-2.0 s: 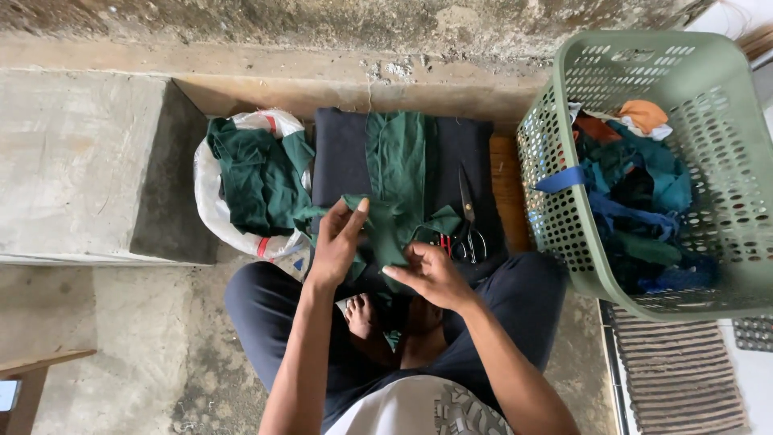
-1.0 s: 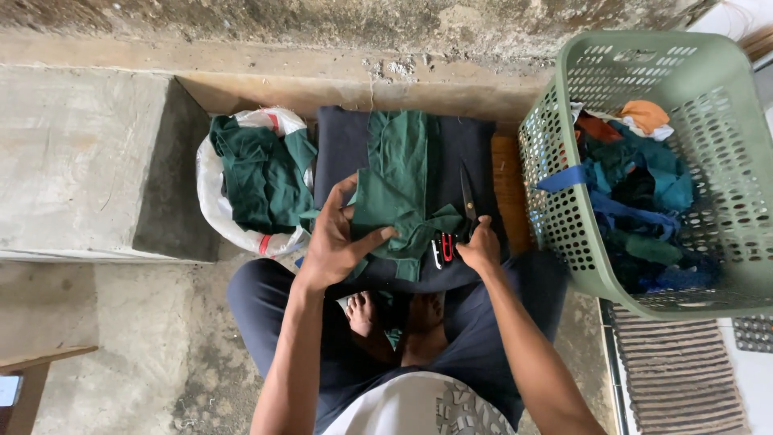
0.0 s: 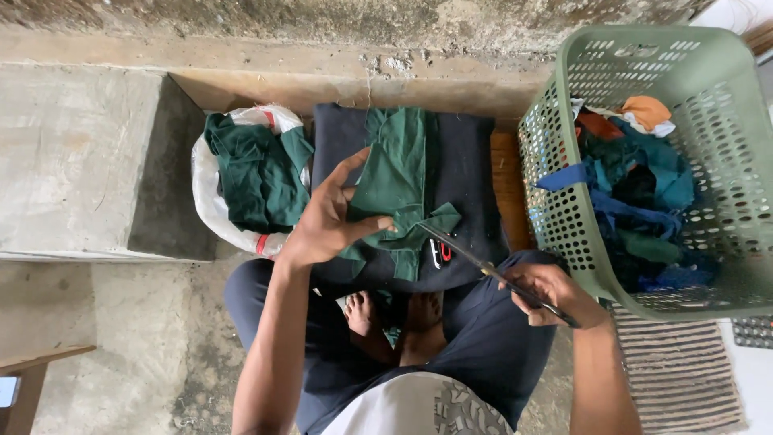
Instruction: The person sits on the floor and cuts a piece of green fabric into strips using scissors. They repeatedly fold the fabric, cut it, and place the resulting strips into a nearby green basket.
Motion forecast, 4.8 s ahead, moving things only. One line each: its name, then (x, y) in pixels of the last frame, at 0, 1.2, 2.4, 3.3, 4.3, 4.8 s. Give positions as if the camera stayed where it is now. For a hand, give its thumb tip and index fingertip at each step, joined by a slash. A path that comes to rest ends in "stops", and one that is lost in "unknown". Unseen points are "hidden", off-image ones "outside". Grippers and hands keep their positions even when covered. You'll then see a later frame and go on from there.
large black scissors: (493, 272) (461, 251) (457, 250) (456, 248) stops
wide green fabric piece: (386, 205) (386, 219) (384, 217) (385, 216) (381, 228) (383, 229)
left hand: (388, 229)/(374, 152) (395, 244)/(387, 173) (397, 240)/(385, 168) (401, 241)/(389, 167) stops
right hand: (519, 322)/(500, 280) (493, 296)/(480, 266) (480, 285)/(473, 267) (478, 286)/(470, 269) (484, 286)/(478, 268) (488, 281)/(478, 262)

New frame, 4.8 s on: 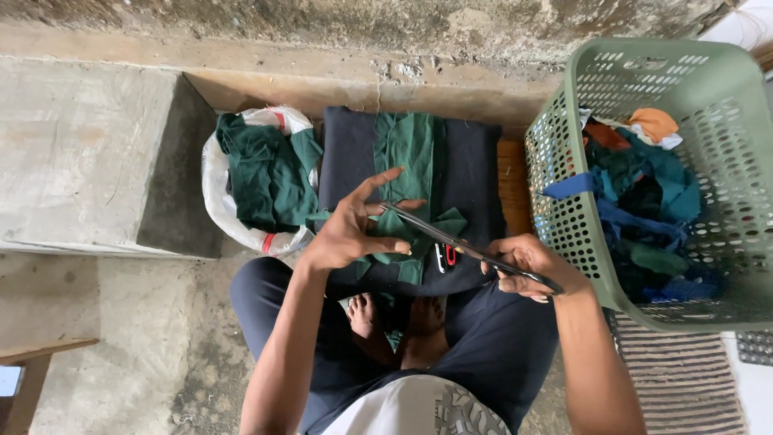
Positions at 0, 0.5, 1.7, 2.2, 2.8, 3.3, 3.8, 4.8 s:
large black scissors: (469, 250) (470, 250) (478, 196) (473, 202) stops
wide green fabric piece: (391, 232) (391, 236) (389, 241) (373, 239) stops
long green fabric strip: hidden hidden hidden (415, 227) hidden (346, 155) (361, 127) (419, 125)
left hand: (407, 248)/(402, 169) (404, 259)/(402, 172) (394, 220)/(373, 161) (410, 186)/(401, 143) (468, 79)/(469, 45) (207, 2)/outside (310, 94)/(305, 75) (428, 283)/(436, 279)
right hand: (493, 287)/(484, 268) (497, 283)/(484, 264) (464, 219)/(482, 210) (462, 239)/(480, 218) (415, 219)/(407, 213) (464, 229)/(446, 232) (445, 160)/(446, 161) (432, 74)/(431, 64)

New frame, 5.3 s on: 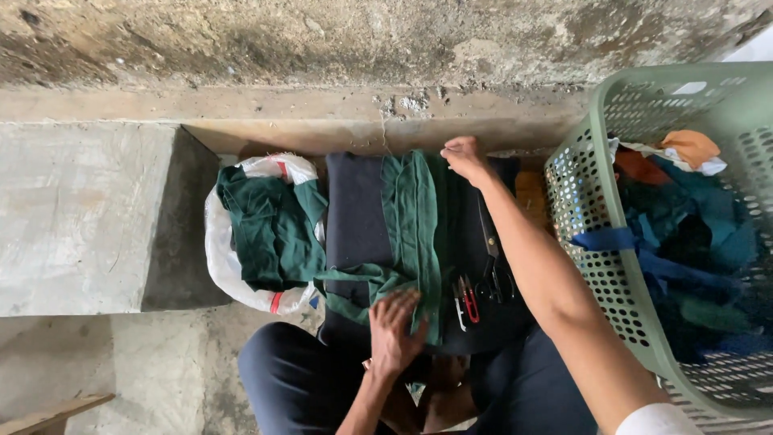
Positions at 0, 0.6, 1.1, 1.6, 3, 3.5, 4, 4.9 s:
wide green fabric piece: (374, 290) (388, 295) (363, 322) (349, 319) (403, 336) (403, 307) (425, 330) (423, 318)
left hand: (426, 318)/(419, 294) (381, 296)/(370, 304) (341, 303)/(334, 337) (314, 289)/(320, 327) (401, 339)/(392, 288) (378, 324)/(396, 313) (399, 327)/(429, 310) (433, 334)/(415, 321)
right hand: (441, 155)/(442, 151) (430, 236)/(437, 233) (422, 266)/(432, 267) (429, 294)/(441, 297) (432, 288)/(418, 288) (434, 293)/(435, 288) (456, 287)/(456, 284) (456, 291)/(455, 285)

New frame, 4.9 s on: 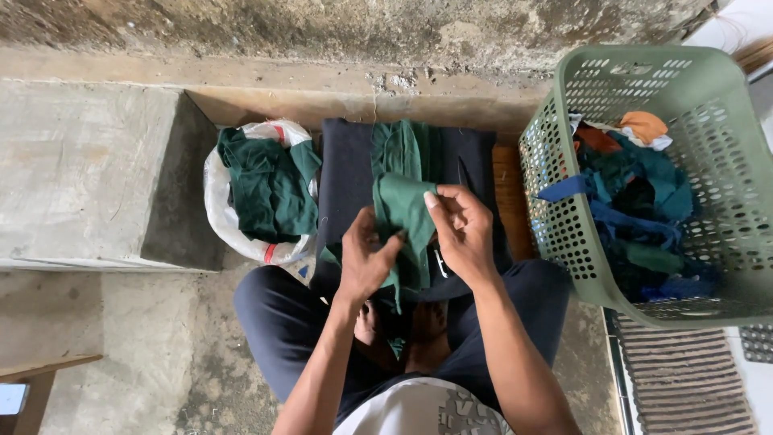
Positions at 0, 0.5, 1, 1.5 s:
wide green fabric piece: (403, 224) (420, 185) (389, 197) (387, 249)
left hand: (411, 234)/(396, 227) (382, 245)/(368, 263) (342, 201)/(330, 218) (408, 215)/(399, 228)
right hand: (432, 201)/(431, 198) (481, 135)/(478, 134) (487, 159)/(489, 162) (395, 241)/(406, 235)

